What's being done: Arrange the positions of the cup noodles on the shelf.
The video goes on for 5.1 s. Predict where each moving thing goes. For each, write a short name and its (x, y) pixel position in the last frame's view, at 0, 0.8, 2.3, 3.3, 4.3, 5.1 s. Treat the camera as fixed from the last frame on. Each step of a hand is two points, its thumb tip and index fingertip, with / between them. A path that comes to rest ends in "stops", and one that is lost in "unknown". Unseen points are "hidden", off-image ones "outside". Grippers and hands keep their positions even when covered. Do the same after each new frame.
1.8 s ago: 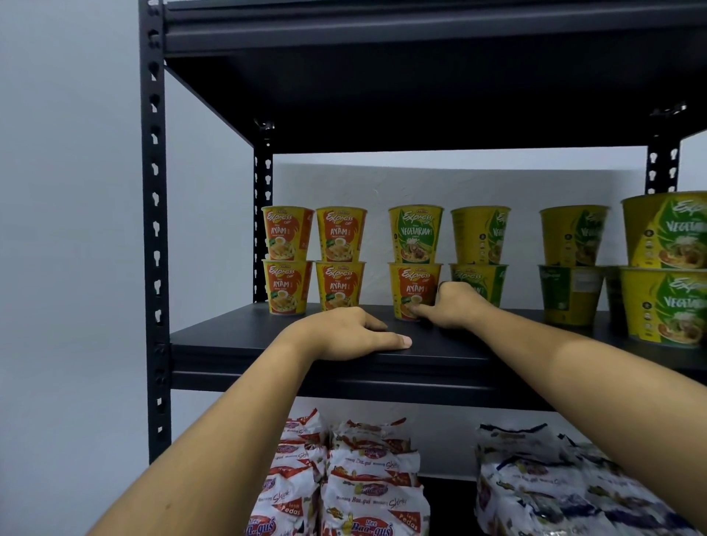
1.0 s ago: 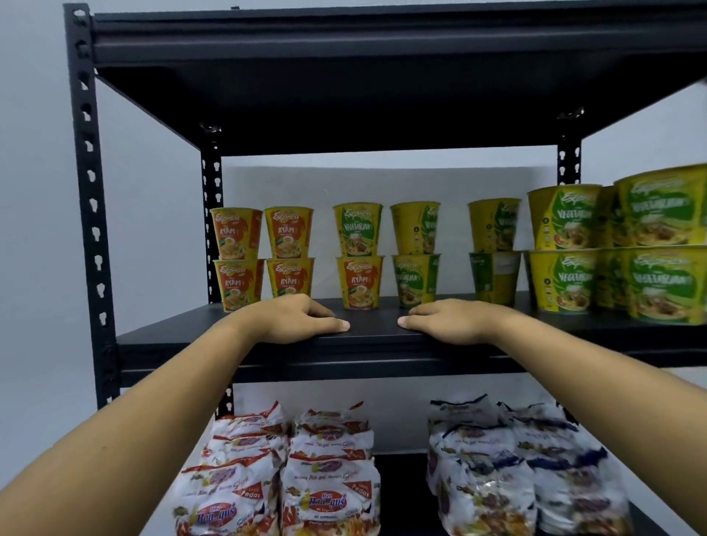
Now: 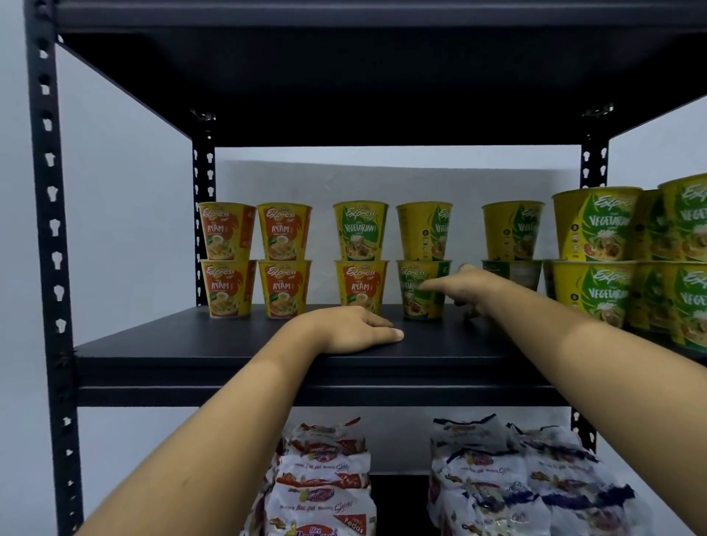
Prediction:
left hand: (406, 328)/(396, 325) (405, 329)/(395, 333) (385, 207)/(386, 222) (435, 215)/(394, 209) (422, 237)/(407, 220) (426, 232)/(401, 209)
right hand: (414, 286)/(448, 280) (411, 298)/(418, 280) (416, 310)/(431, 278) (415, 312)/(428, 281) stops

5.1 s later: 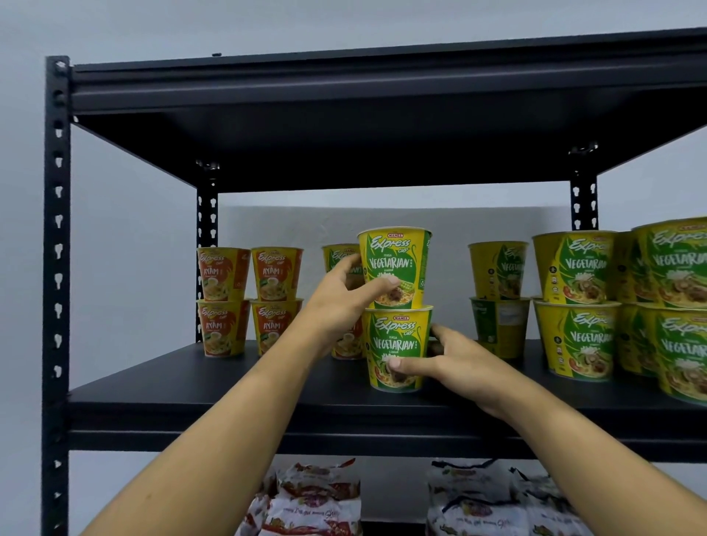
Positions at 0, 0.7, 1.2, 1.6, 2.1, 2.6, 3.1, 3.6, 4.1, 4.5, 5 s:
green and yellow vegetarian noodle cup: (394, 267) (395, 269) (396, 268) (396, 267) (395, 268) (395, 268) (395, 267) (414, 270) (410, 271) stops
green and yellow vegetarian noodle cup: (397, 349) (398, 351) (400, 350) (400, 350) (397, 350) (396, 350) (396, 349) (415, 342) (410, 332) stops
left hand: (397, 280)/(378, 256) (400, 283)/(373, 255) (401, 287)/(376, 260) (392, 286)/(371, 263) (391, 354)/(373, 310) (390, 360)/(385, 330) (395, 369)/(393, 348) (400, 378)/(378, 366) stops
right hand: (385, 358)/(401, 328) (388, 362)/(395, 333) (390, 364)/(396, 333) (391, 362)/(397, 330) (418, 295)/(429, 281) (400, 286)/(410, 270) (386, 347)/(408, 313) (405, 344)/(420, 320) (400, 336)/(415, 323) (401, 337)/(416, 319) (400, 336)/(423, 325)

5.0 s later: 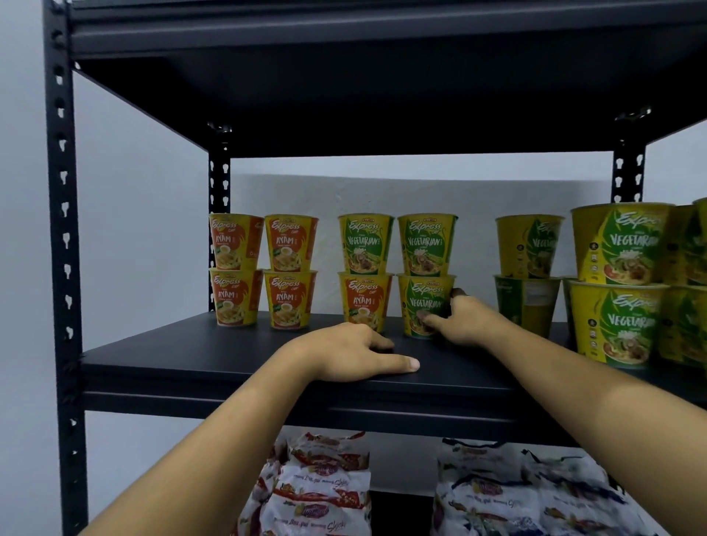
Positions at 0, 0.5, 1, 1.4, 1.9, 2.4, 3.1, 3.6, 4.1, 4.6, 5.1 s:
green and yellow vegetarian noodle cup: (620, 243) (620, 243) (620, 243) (620, 243) (620, 243) (628, 243) (603, 227) (487, 318) (454, 323) (336, 318) (238, 309)
left hand: (422, 358)/(396, 343) (420, 357)/(397, 343) (420, 356)/(408, 347) (479, 363)/(474, 358) (553, 348)/(537, 337) (660, 251)/(556, 243) (630, 234)/(581, 228) (504, 330)/(476, 306) (404, 353)/(390, 342) (260, 348)/(262, 344) (195, 347)/(193, 354)
right hand: (418, 312)/(442, 302) (416, 325)/(444, 324) (467, 359)/(468, 348) (539, 366)/(536, 357) (583, 373)/(562, 358) (589, 370)/(564, 355) (592, 370)/(565, 355) (531, 365)/(524, 340) (460, 338)/(467, 300) (331, 334)/(343, 305) (225, 325)/(249, 299)

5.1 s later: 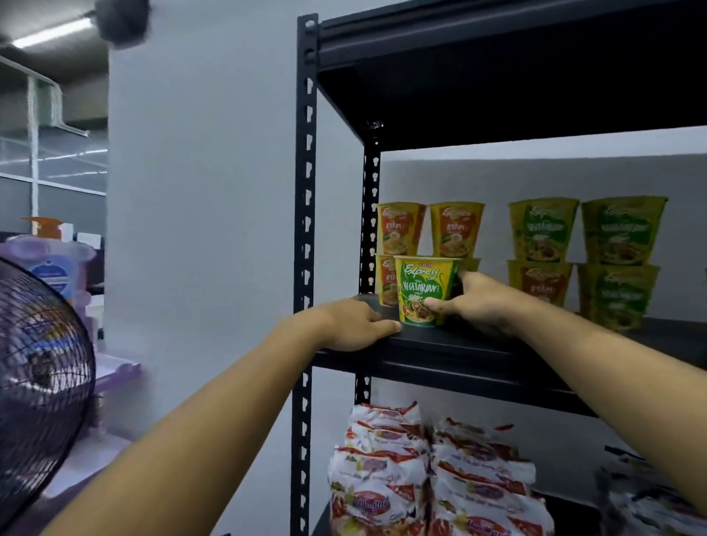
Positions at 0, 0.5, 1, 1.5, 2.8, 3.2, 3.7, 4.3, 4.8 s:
green and yellow vegetarian noodle cup: (425, 291) (400, 288) (394, 287) stops
left hand: (401, 322)/(384, 330) (395, 317)/(376, 338) (392, 316)/(374, 340) (406, 318)/(395, 322) outside outside outside outside outside/(682, 276)
right hand: (422, 304)/(431, 282) (398, 297)/(412, 277) (391, 296)/(405, 279) (435, 319)/(433, 307) outside outside outside outside outside

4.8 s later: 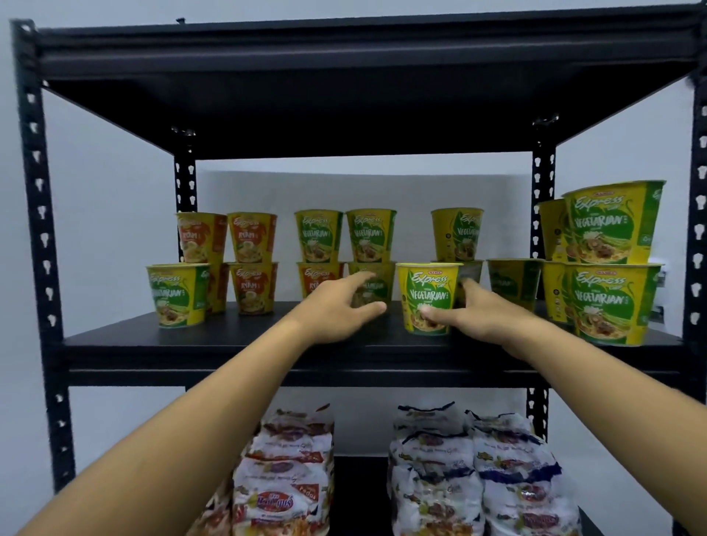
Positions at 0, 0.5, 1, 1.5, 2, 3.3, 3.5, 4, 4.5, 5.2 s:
green and yellow vegetarian noodle cup: (429, 297) (313, 299) (240, 298) (234, 295) (230, 296) (236, 294) stops
green and yellow vegetarian noodle cup: (613, 222) (613, 222) (613, 222) (613, 222) (613, 222) (613, 222) (613, 222) (613, 222) (612, 222) (552, 224)
green and yellow vegetarian noodle cup: (611, 303) (611, 303) (611, 303) (611, 303) (611, 303) (611, 303) (611, 303) (611, 303) (611, 304) (552, 297)
left hand: (386, 304)/(375, 270) (244, 333)/(246, 319) (207, 330)/(218, 326) (204, 330)/(216, 326) (203, 331)/(215, 327) (443, 315)/(435, 313) (488, 290)/(478, 285) (591, 265)/(545, 247) (636, 285)/(605, 267) (568, 283)/(543, 271)
right hand: (419, 309)/(437, 287) (299, 311)/(324, 283) (224, 313)/(256, 291) (226, 315)/(254, 291) (223, 316)/(247, 295) (465, 325)/(453, 321) (469, 327)/(460, 329) (505, 334)/(486, 325) (508, 334)/(496, 341) (556, 325)/(553, 312)

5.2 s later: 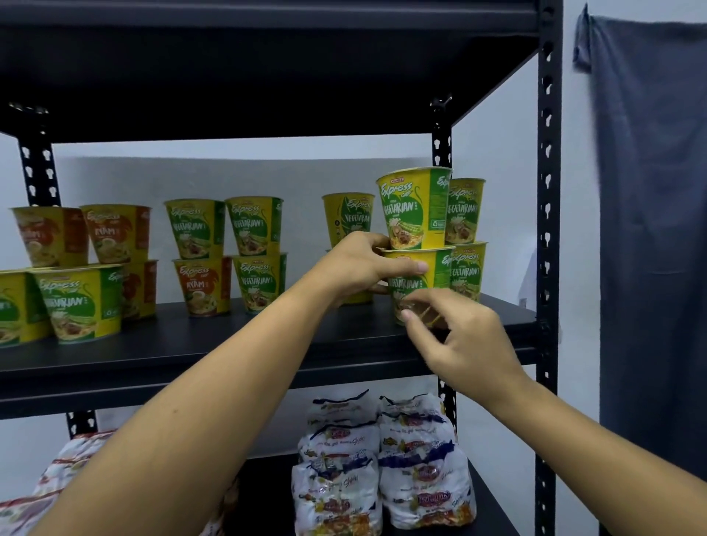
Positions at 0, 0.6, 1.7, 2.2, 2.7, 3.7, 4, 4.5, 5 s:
green and yellow vegetarian noodle cup: (415, 208) (387, 210) (301, 216) (281, 202) (221, 232) (210, 296) (216, 296) (176, 298) (169, 297)
green and yellow vegetarian noodle cup: (422, 283) (392, 288) (312, 292) (312, 291) stops
left hand: (426, 268)/(412, 256) (356, 321)/(343, 304) (303, 229)/(272, 211) (301, 213)/(278, 200) (242, 242)/(220, 228) (168, 332)/(169, 314) (143, 340)/(159, 331) (137, 338)/(161, 335) (132, 339)/(150, 347)
right hand: (408, 314)/(409, 299) (382, 293)/(412, 259) (301, 302)/(319, 273) (304, 302)/(320, 275) (304, 299)/(321, 274) (212, 328)/(248, 288) (198, 303)/(248, 282) (160, 310)/(203, 284) (161, 317)/(193, 290)

